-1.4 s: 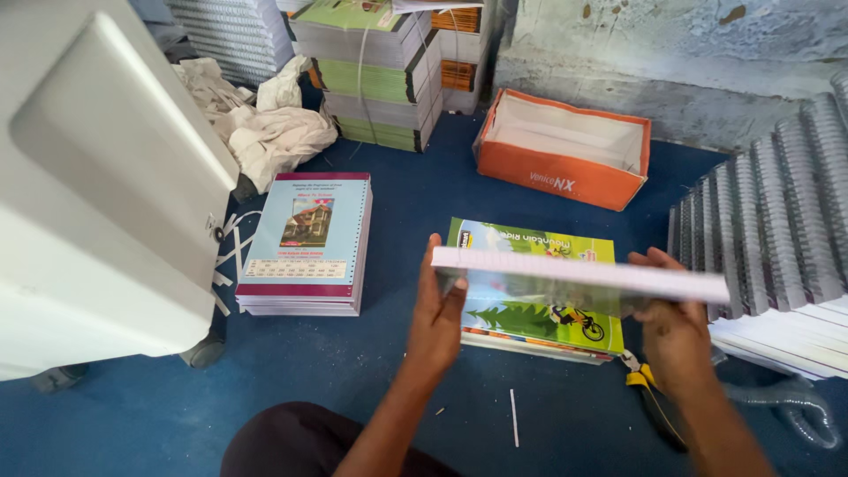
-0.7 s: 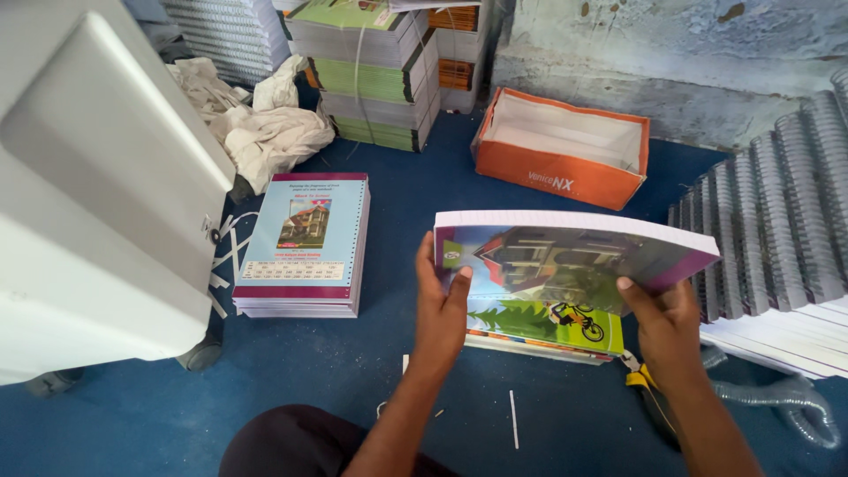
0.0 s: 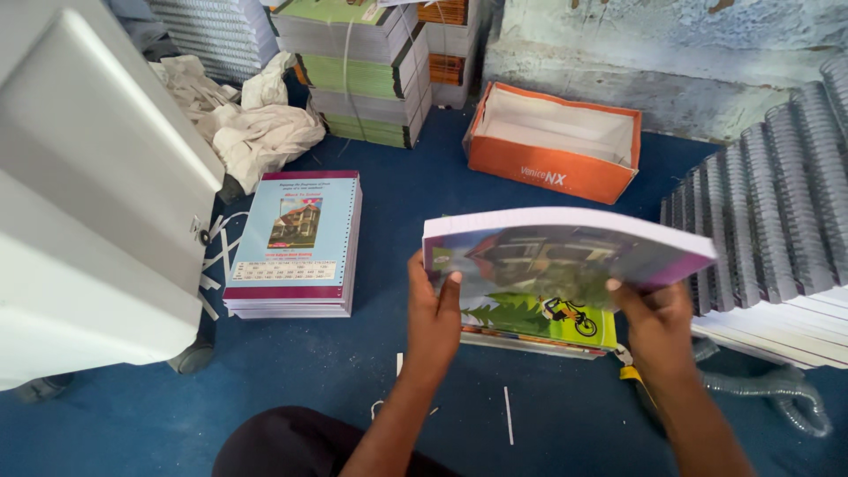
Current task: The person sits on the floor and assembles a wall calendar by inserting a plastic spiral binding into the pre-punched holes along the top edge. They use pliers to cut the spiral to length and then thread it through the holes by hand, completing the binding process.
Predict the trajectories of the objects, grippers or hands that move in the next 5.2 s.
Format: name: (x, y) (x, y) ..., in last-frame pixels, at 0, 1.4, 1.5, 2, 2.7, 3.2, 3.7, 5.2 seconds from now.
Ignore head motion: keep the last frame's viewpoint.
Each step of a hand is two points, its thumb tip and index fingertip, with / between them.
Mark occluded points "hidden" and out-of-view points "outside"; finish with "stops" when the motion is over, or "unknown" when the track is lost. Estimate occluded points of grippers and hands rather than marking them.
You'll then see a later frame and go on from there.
punched page stack with house-picture cover: (556, 260) (534, 277) (531, 278) (529, 285) (531, 285) (556, 243) (549, 248) (532, 291)
left hand: (459, 271)/(440, 246) (456, 281)/(450, 266) (456, 279)/(452, 268) (456, 283)/(450, 273) (457, 283)/(452, 272) (453, 258)/(447, 239) (453, 263)/(447, 244) (458, 292)/(423, 257)
right hand: (612, 285)/(629, 263) (601, 296)/(602, 274) (599, 297)/(601, 277) (592, 302)/(601, 288) (594, 299)/(604, 281) (614, 279)/(636, 244) (607, 288)/(617, 259) (598, 310)/(634, 278)

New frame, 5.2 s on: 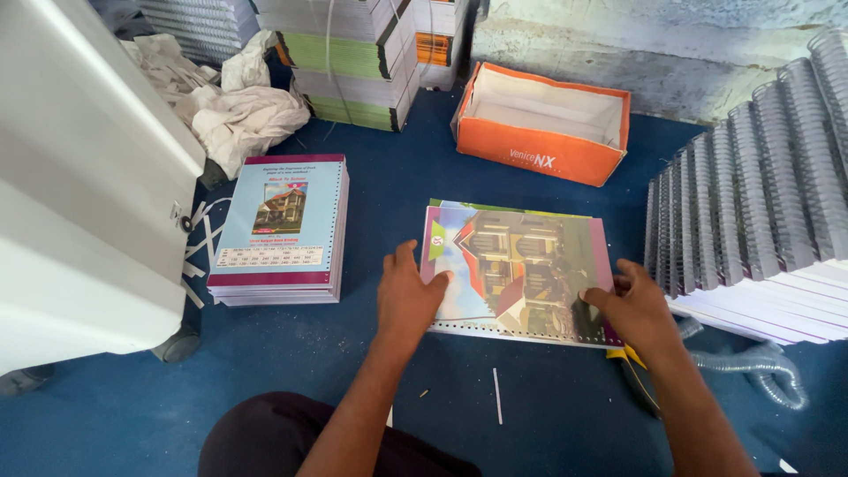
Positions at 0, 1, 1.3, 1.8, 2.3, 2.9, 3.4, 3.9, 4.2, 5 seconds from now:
clear plastic spiral coil: (755, 360) (755, 360) (755, 360) (778, 390) (778, 401) hidden outside outside outside outside
left hand: (446, 276)/(410, 241) (439, 254)/(434, 249) (425, 250)/(423, 277) (423, 268)/(420, 252) (425, 268)/(425, 256) (526, 360)/(518, 351) (546, 406)/(550, 356) (502, 411)/(507, 392) (489, 411)/(493, 387) (527, 396)/(529, 378)
right hand: (585, 292)/(621, 261) (637, 269)/(639, 260) (680, 312)/(677, 313) (662, 344)/(668, 304) (662, 338)/(675, 329) (661, 401)/(661, 389) (553, 422)/(533, 357) (703, 361)/(713, 361) (698, 375)/(715, 378) (669, 371)/(671, 369)

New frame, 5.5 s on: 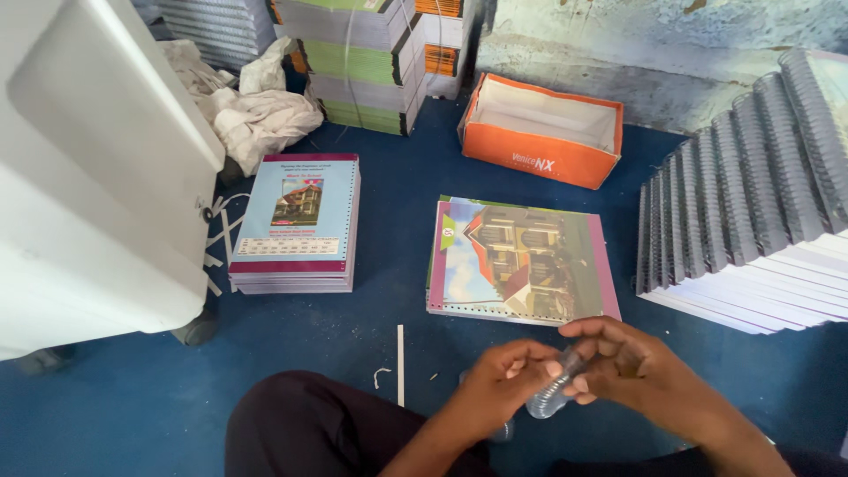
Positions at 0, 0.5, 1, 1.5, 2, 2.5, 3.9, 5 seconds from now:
clear plastic spiral coil: (546, 395) (525, 369) (526, 359) (524, 367) (524, 361) (520, 364) (520, 377) (519, 377)
left hand: (558, 368)/(567, 362) (545, 365)/(538, 336) (552, 362)/(548, 332) (539, 346)/(540, 332) (540, 359)/(544, 336) (544, 353)/(539, 348) (547, 363)/(547, 360) (548, 364)/(548, 365)
right hand: (580, 375)/(560, 332) (572, 366)/(566, 341) (567, 364)/(564, 359) (577, 359)/(568, 354) (578, 357)/(574, 358) (559, 375)/(559, 359) (554, 391)/(546, 348) (552, 389)/(542, 349)

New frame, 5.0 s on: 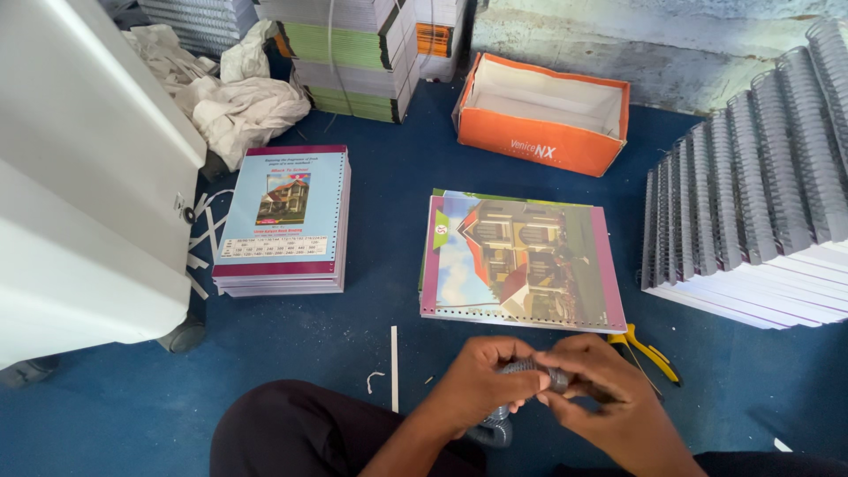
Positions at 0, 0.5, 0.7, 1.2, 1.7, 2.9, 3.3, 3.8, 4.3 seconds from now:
left hand: (545, 378)/(546, 377) (542, 367)/(555, 367) (537, 368)/(556, 365) (543, 376)/(547, 371) (540, 367)/(546, 353) (545, 375)/(553, 356) (535, 368)/(547, 357) (544, 377)/(547, 364) (537, 374)/(551, 354)
right hand: (550, 402)/(539, 360) (563, 388)/(563, 351) (566, 387)/(566, 352) (550, 402)/(543, 349) (566, 387)/(563, 349) (564, 396)/(556, 350) (561, 388)/(558, 348) (547, 400)/(541, 358) (565, 388)/(562, 348)

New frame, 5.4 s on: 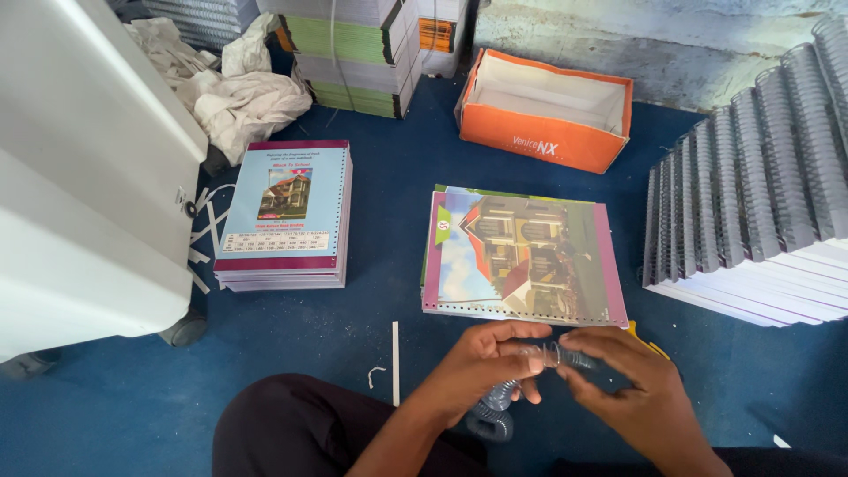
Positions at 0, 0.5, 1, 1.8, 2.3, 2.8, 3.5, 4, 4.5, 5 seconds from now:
left hand: (538, 361)/(547, 335) (539, 366)/(541, 333) (548, 371)/(547, 335) (540, 363)/(546, 328) (549, 373)/(552, 336) (540, 362)/(547, 327) (549, 377)/(549, 334) (534, 360)/(548, 343) (545, 369)/(548, 353) (545, 367)/(554, 345)
right hand: (566, 381)/(567, 342) (549, 391)/(554, 347) (558, 386)/(556, 346) (549, 388)/(550, 346) (557, 384)/(555, 345) (555, 386)/(553, 344) (555, 388)/(553, 350) (560, 379)/(563, 341) (550, 395)/(544, 346) (565, 380)/(565, 339)

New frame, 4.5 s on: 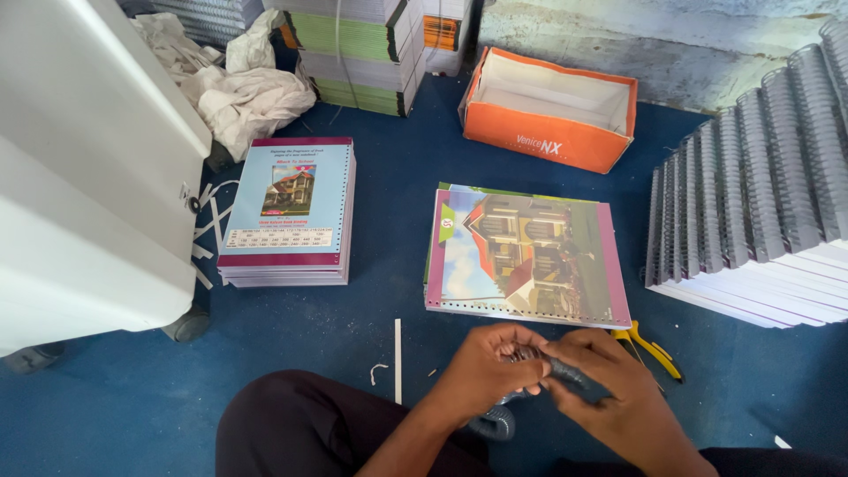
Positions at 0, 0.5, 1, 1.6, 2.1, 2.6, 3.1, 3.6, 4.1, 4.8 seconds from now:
clear plastic spiral coil: (510, 394) (508, 394) (506, 393) (508, 395) (507, 390) (510, 396) (510, 395) (507, 378) (492, 373) (482, 369)
yellow and black pliers: (645, 347) (645, 347) (645, 347) (645, 347) (645, 347) (645, 347) (645, 347) (645, 347) (633, 347) (667, 337)
left hand: (548, 368)/(551, 353) (548, 367)/(557, 344) (544, 368)/(548, 331) (555, 379)/(553, 344) (540, 361)/(547, 330) (552, 374)/(555, 343) (549, 364)/(555, 352) (533, 340)/(532, 336) (504, 316)/(510, 320) (488, 310)/(494, 315)
right hand: (553, 394)/(548, 346) (568, 379)/(568, 339) (559, 388)/(557, 347) (566, 389)/(563, 349) (567, 381)/(566, 338) (559, 396)/(548, 357) (575, 377)/(569, 345) (617, 343)/(618, 319) (626, 377)/(650, 372) (691, 322)/(705, 344)

